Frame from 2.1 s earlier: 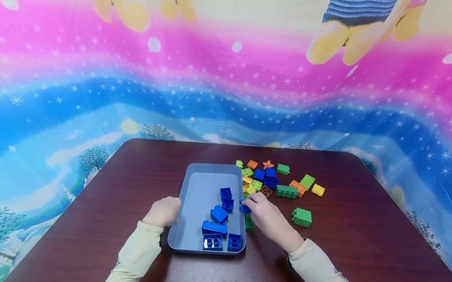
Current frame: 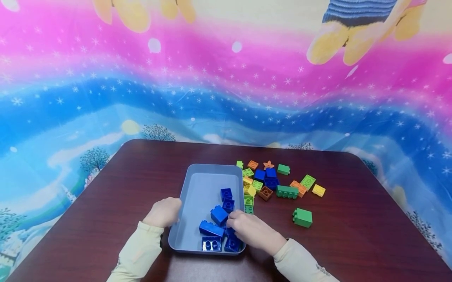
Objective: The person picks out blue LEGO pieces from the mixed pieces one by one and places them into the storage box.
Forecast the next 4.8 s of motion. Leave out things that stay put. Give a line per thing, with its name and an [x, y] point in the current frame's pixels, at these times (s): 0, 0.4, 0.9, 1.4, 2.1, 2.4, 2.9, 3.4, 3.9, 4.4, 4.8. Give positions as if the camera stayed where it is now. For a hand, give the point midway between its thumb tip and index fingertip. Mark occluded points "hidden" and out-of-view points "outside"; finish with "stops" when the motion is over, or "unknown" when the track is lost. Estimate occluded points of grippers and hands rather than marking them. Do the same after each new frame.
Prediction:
blue square LEGO brick: [260, 175] [260, 175] [260, 175] [260, 175] [257, 175] [257, 175] [257, 176] [258, 175] [257, 173] [251, 176] [244, 182]
right hand: [233, 230] [249, 200] [263, 189] [260, 180] [258, 175] [259, 176] [259, 178] [261, 176] [258, 172] [252, 177] [244, 183]

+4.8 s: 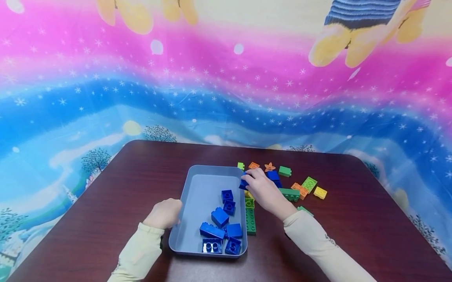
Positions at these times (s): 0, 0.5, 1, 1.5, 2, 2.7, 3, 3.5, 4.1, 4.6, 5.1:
blue square LEGO brick: [245, 183] [240, 189] [237, 195] [235, 200] [235, 205] [234, 212] [234, 214] [234, 214] [238, 215] stops
right hand: [245, 184] [240, 191] [238, 197] [237, 202] [235, 208] [235, 214] [235, 217] [233, 216] [253, 191] [270, 179] [272, 178]

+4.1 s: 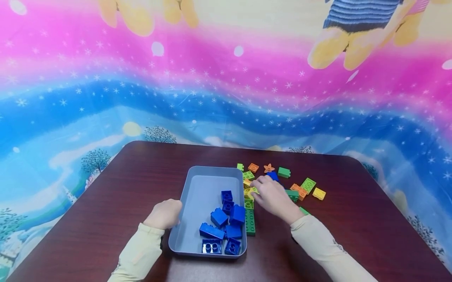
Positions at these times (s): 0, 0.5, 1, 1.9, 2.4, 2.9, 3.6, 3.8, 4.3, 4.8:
blue square LEGO brick: [273, 176] [273, 176] [269, 178] [269, 178] [268, 176] [266, 174] [261, 173] [259, 173] [254, 173] [250, 174]
right hand: [253, 192] [270, 180] [271, 179] [271, 176] [271, 176] [268, 174] [264, 174] [261, 174] [257, 174] [253, 176]

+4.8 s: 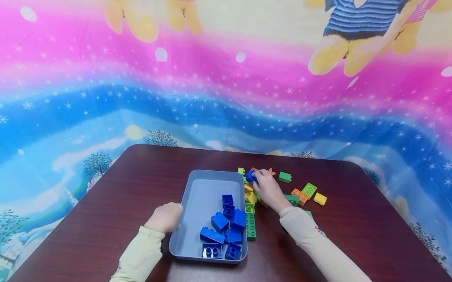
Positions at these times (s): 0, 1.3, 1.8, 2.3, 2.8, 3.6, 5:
blue square LEGO brick: [251, 177] [242, 179] [238, 180] [233, 182] [228, 185] [213, 199] [211, 208]
right hand: [254, 179] [245, 182] [242, 184] [237, 186] [231, 189] [217, 202] [247, 190]

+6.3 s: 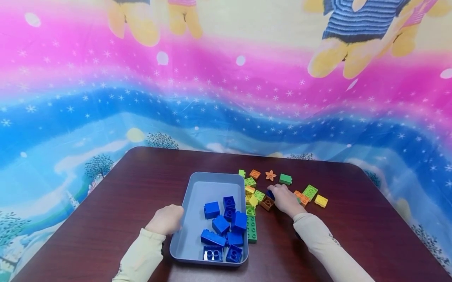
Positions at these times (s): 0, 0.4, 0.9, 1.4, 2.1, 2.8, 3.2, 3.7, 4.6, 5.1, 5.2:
dark blue LEGO brick: [271, 193] [271, 192] [265, 187] [256, 187] [244, 190] [234, 192] [229, 194] [223, 198] [209, 210] [199, 217] [197, 220]
right hand: [273, 194] [275, 191] [267, 187] [258, 187] [246, 190] [236, 193] [231, 196] [225, 199] [211, 211] [202, 216] [200, 219]

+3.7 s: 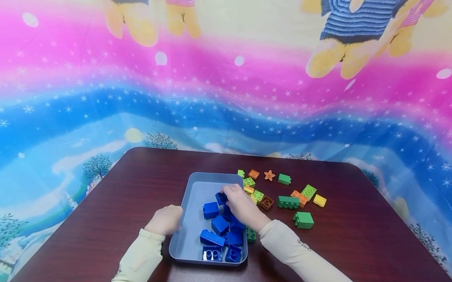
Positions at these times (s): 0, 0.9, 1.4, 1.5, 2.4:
dark blue LEGO brick: [222, 198] [208, 210] [198, 217] [197, 220] [196, 229]
right hand: [224, 199] [210, 211] [201, 216] [199, 219] [199, 227]

